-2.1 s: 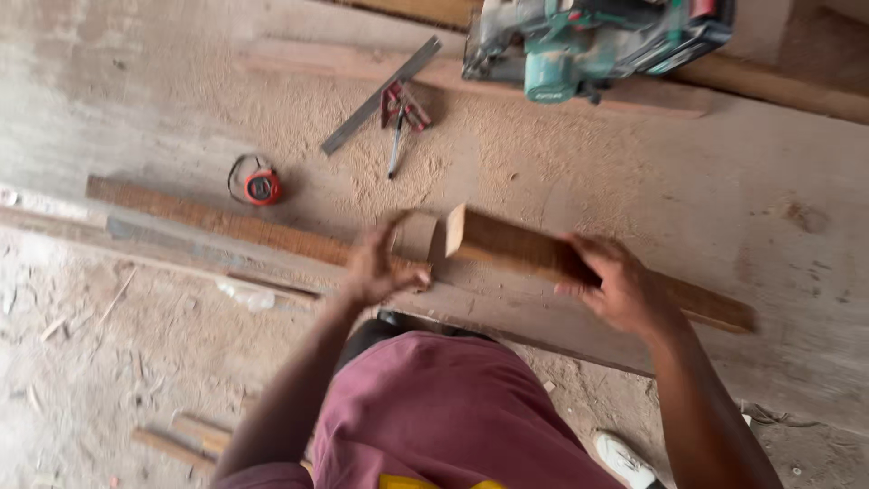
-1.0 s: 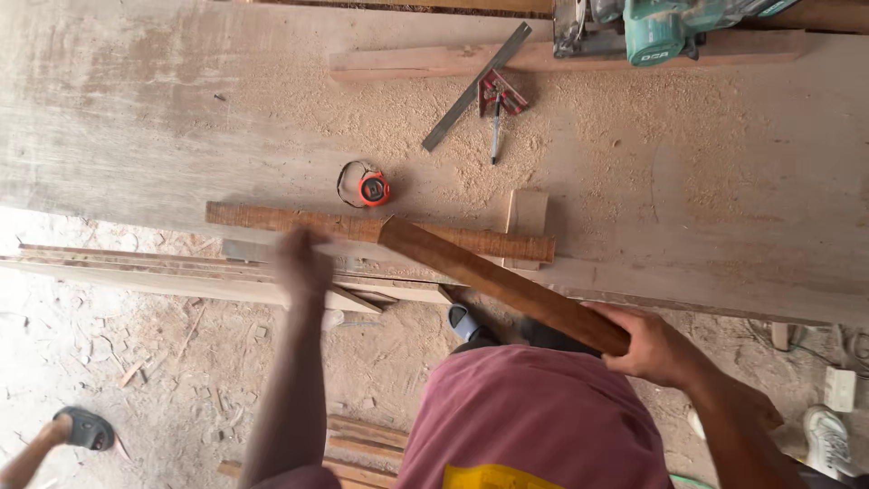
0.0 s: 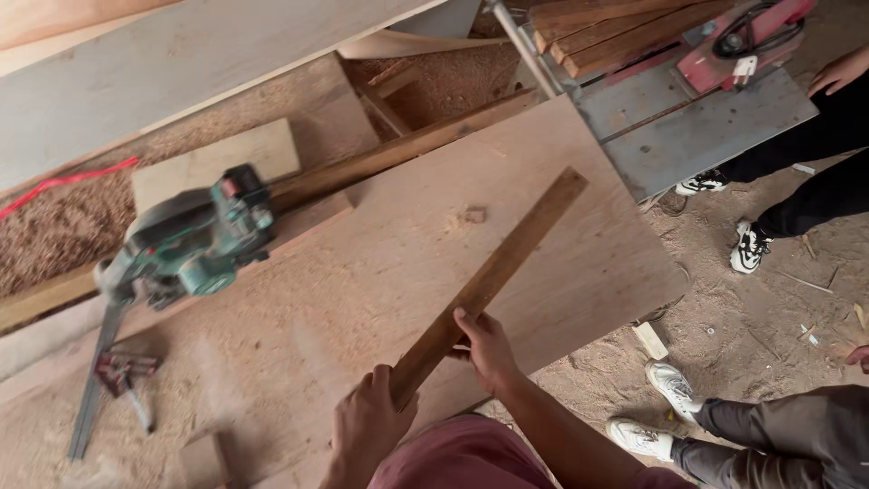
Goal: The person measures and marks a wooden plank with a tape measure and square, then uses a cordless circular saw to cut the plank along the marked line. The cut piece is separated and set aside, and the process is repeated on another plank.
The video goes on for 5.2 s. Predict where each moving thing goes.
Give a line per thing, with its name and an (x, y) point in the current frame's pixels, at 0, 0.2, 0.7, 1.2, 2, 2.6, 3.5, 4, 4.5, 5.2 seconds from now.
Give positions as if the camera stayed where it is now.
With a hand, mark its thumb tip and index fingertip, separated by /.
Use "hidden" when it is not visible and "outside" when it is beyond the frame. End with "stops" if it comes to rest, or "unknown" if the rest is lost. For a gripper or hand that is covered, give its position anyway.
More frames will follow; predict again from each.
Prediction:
dark brown wooden plank: (475, 296) (484, 278) (597, 176) (599, 162) hidden hidden hidden hidden hidden hidden
reddish-brown wooden plank: hidden hidden hidden hidden outside (393, 411) (425, 368) (431, 361) stops
orange tape measure: outside outside outside outside outside outside outside outside (398, 456) (362, 433)
left hand: (418, 396)/(391, 357) (436, 381)/(410, 359) (312, 413)/(286, 385) (236, 461)/(223, 418) outside/(241, 458) (262, 454)/(259, 421) outside outside/(321, 483) (408, 461)/(404, 437) (381, 427)/(358, 416)
right hand: (456, 315)/(446, 321) (451, 332)/(449, 324) (546, 202)/(548, 196) (551, 176)/(553, 194) (309, 469)/(307, 423) (496, 392)/(490, 348) (388, 399)/(389, 335) (314, 488)/(323, 476) (425, 432)/(426, 429) (372, 400)/(374, 390)

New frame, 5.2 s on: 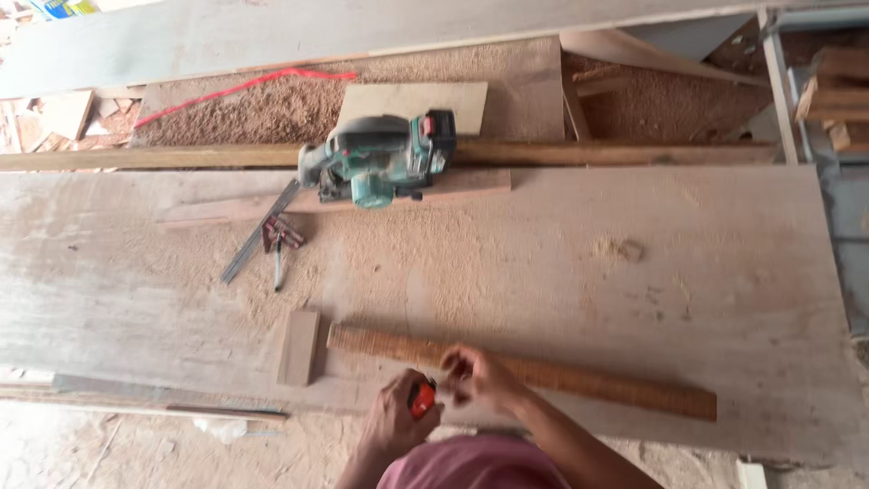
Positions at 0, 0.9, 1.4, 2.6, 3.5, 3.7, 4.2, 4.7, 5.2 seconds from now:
orange tape measure: (422, 398) (414, 345) (413, 332) (488, 430) (415, 380) (432, 365) (425, 357) (383, 355) (356, 349)
pale rectangular plywood board: (413, 107) (407, 110) (604, 192) (484, 250) stops
left hand: (438, 403)/(422, 380) (428, 343)/(403, 336) (429, 329)/(407, 326) (503, 451)/(493, 401) (430, 376)/(426, 376) (443, 365)/(438, 366) (446, 362)/(425, 364) (408, 360)/(386, 368) (380, 358)/(363, 360)
right hand: (441, 374)/(446, 366) (453, 151)/(446, 79) (638, 283)/(669, 210) (497, 424)/(501, 405) (735, 405)/(727, 405) (732, 390)/(732, 390) (721, 407)/(719, 409) (724, 412)/(725, 423) (732, 404)/(736, 419)

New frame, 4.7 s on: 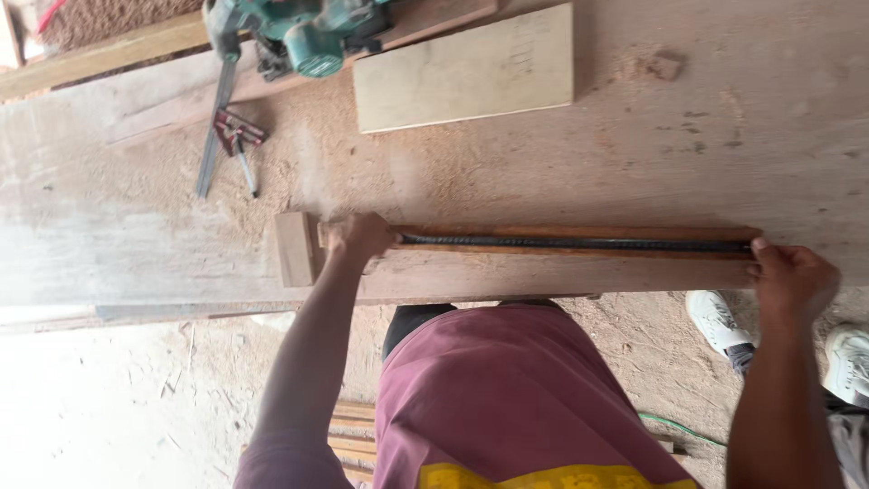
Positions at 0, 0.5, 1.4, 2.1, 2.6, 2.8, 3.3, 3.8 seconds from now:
orange tape measure: (372, 239) (348, 236) (339, 238) stops
left hand: (405, 238)/(385, 250) (377, 241)/(361, 246) (372, 241)/(343, 245) (369, 244)/(335, 249) (368, 244)/(336, 251) (369, 247)/(334, 251) (368, 249)/(332, 240) (369, 246)/(341, 250)
right hand: (756, 237)/(756, 248) (766, 228)/(770, 242) (767, 229)/(774, 233) (773, 240)/(804, 232) (651, 257)/(700, 208) (591, 289)/(606, 245) (601, 273)/(616, 249) (591, 258)/(613, 226)

